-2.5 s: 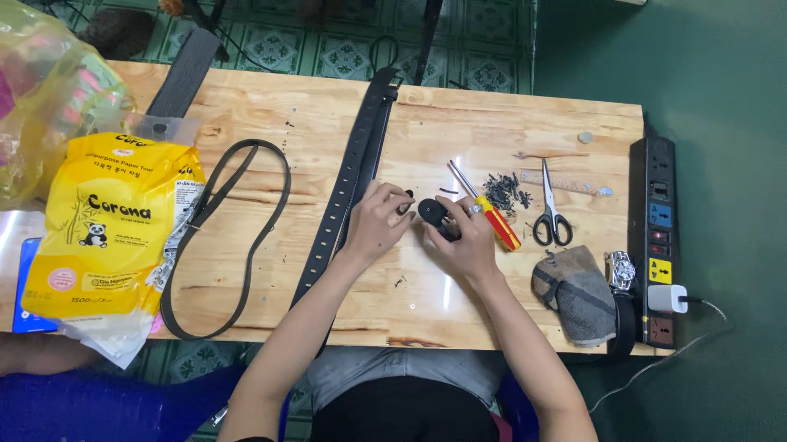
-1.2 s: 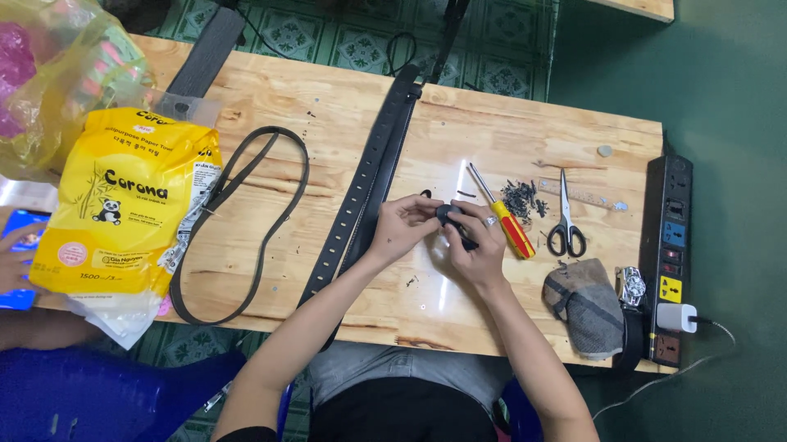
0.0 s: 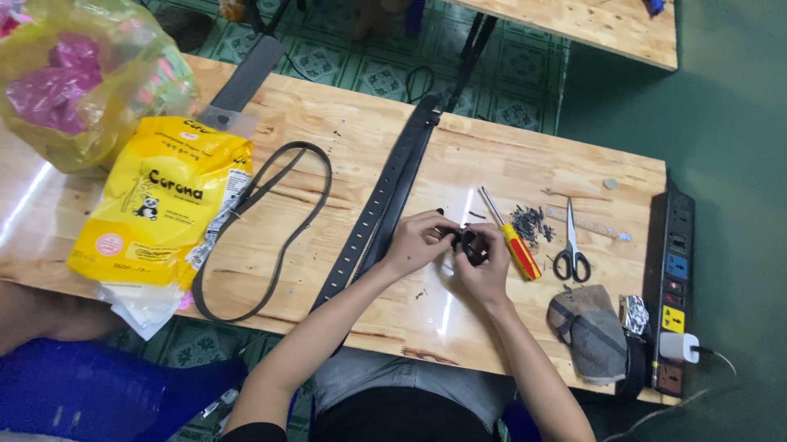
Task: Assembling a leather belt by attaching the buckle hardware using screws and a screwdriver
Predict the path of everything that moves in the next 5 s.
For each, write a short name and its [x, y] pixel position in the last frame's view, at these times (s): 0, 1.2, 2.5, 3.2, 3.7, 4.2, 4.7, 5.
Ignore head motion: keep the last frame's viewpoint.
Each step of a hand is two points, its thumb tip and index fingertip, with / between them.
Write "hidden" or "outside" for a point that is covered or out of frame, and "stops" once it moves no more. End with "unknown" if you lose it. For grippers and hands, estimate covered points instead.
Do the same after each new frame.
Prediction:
metal belt buckle: [472, 246] [474, 241] [499, 241] stops
short black leather tab: [460, 237] [460, 248] [484, 240] stops
left hand: [453, 235]/[460, 224] [457, 246]/[460, 224] [436, 216]/[447, 208] [435, 217]/[445, 210] [430, 214]/[433, 218] [434, 220]/[433, 221] stops
right hand: [464, 243]/[473, 227] [461, 245]/[470, 225] [481, 233]/[489, 225] stops

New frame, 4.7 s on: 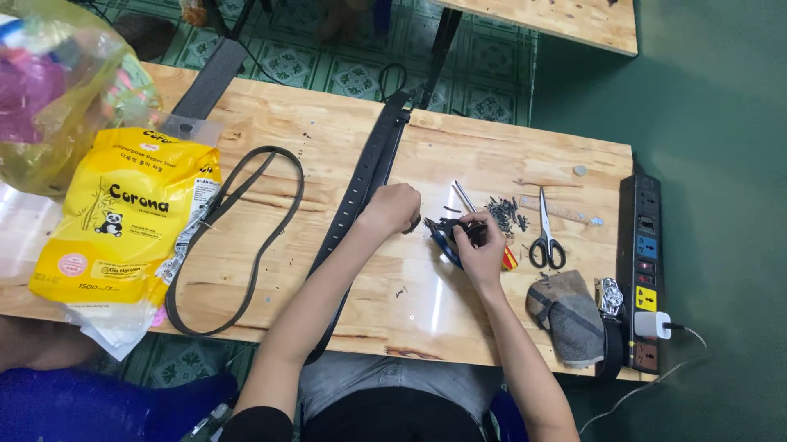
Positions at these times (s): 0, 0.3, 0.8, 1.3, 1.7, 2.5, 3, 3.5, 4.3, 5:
small black keeper loop: [412, 223] [414, 223] [417, 225] [418, 225] [422, 206] [419, 209] stops
left hand: [405, 219]/[409, 222] [407, 218]/[414, 221] [409, 216]/[414, 221] [406, 224]/[408, 222] [409, 208]/[412, 205] [409, 220]/[416, 203] [407, 222]/[413, 206] [401, 215]/[408, 213] stops

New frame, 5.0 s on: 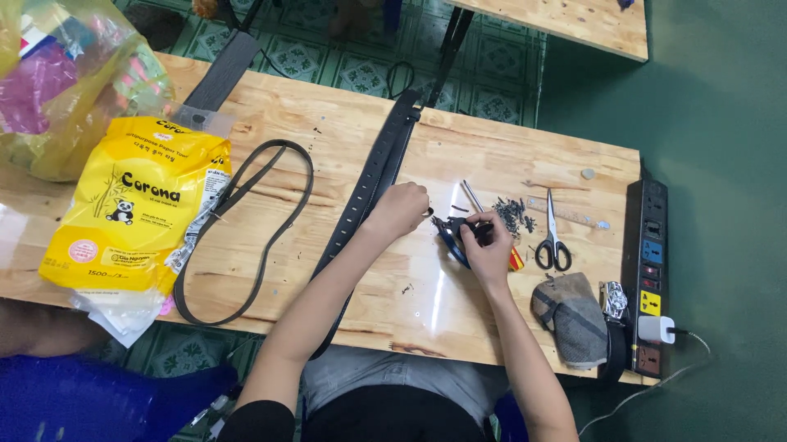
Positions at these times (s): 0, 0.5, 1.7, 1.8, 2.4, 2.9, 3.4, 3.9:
metal belt buckle: [482, 231] [482, 231] [473, 228] [472, 225] [466, 217] [456, 215] [435, 192] [426, 184]
short black leather tab: [467, 230] [469, 230] [457, 221] [454, 215] [446, 209] [434, 209] [418, 194] [410, 184]
left hand: [417, 212]/[416, 210] [424, 213]/[420, 207] [447, 215]/[449, 209] [442, 206]/[443, 200] [449, 216]/[449, 198] [446, 216]/[449, 201] [422, 197]/[427, 186] [419, 187]/[420, 173]
right hand: [464, 226]/[467, 220] [464, 228]/[468, 220] [448, 230]/[472, 209] [451, 226]/[474, 207] [455, 226]/[472, 203] [449, 228]/[462, 199] [504, 302]/[547, 256] [456, 324]/[482, 274]

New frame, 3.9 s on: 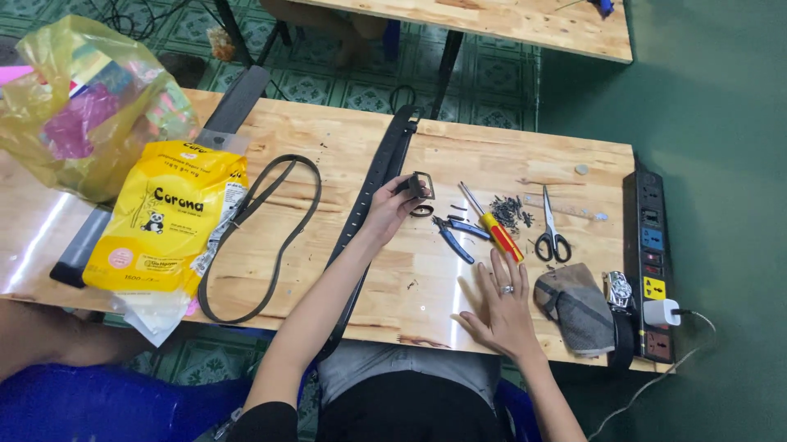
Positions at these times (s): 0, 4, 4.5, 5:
metal belt buckle: [423, 185] [421, 234] stops
short black leather tab: [408, 187] [428, 251] stops
left hand: [416, 189]/[416, 176] [381, 215]/[387, 216] [311, 245]/[308, 247] [414, 221]/[407, 220]

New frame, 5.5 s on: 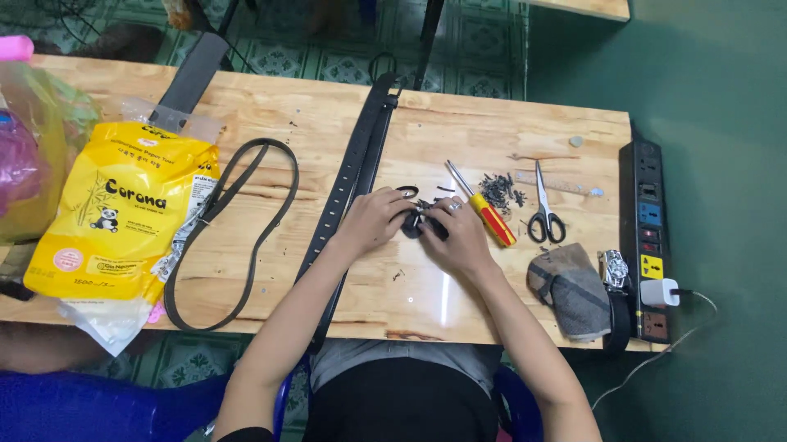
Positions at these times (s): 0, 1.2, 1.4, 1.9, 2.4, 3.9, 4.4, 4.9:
metal belt buckle: [421, 217] [423, 205] [426, 208] [433, 200] [437, 193] [430, 189] [427, 194] [435, 191]
short black leather tab: [412, 226] [415, 208] [405, 196] [397, 196] [390, 193] [381, 184] [398, 196] [400, 200]
left hand: [410, 212]/[411, 208] [408, 191]/[415, 188] [395, 183]/[397, 177] [395, 188]/[394, 167] [391, 180]/[382, 160] [377, 168]/[385, 163] [420, 183]/[418, 176] [424, 188]/[421, 175]
right hand: [421, 225]/[424, 216] [428, 215]/[431, 206] [433, 214]/[437, 203] [446, 206]/[450, 198] [457, 206]/[452, 194] [437, 185]/[446, 177] [430, 193]/[436, 178] [431, 196]/[443, 166]

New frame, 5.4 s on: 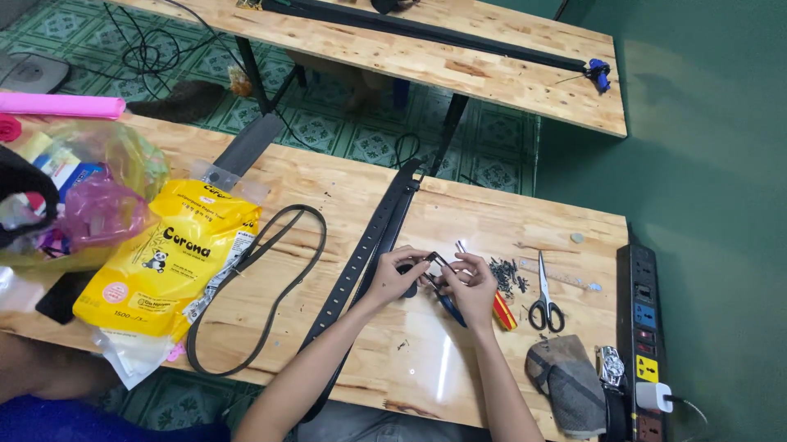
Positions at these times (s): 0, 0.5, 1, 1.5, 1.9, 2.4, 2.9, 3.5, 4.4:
metal belt buckle: [440, 269] [438, 264] [437, 263] [446, 260] [455, 255] [455, 271] [437, 277] [429, 274] [430, 271]
short black leather tab: [408, 275] [408, 278] [404, 276] [401, 277] [404, 276] [404, 271] [419, 253] [422, 262] [429, 261]
left hand: [429, 262]/[432, 253] [428, 261]/[430, 258] [427, 262]/[427, 261] [412, 252]/[409, 247] [406, 262]/[400, 247] [402, 251]/[399, 251] [410, 245]/[405, 245] [419, 257]/[420, 242] [426, 265]/[427, 246]
right hand: [443, 270]/[456, 254] [437, 271]/[453, 254] [445, 270]/[455, 253] [457, 268]/[462, 259] [465, 263]/[472, 255] [451, 270]/[451, 267] [438, 279]/[431, 284] [435, 276]/[429, 276] [434, 273]/[427, 272]

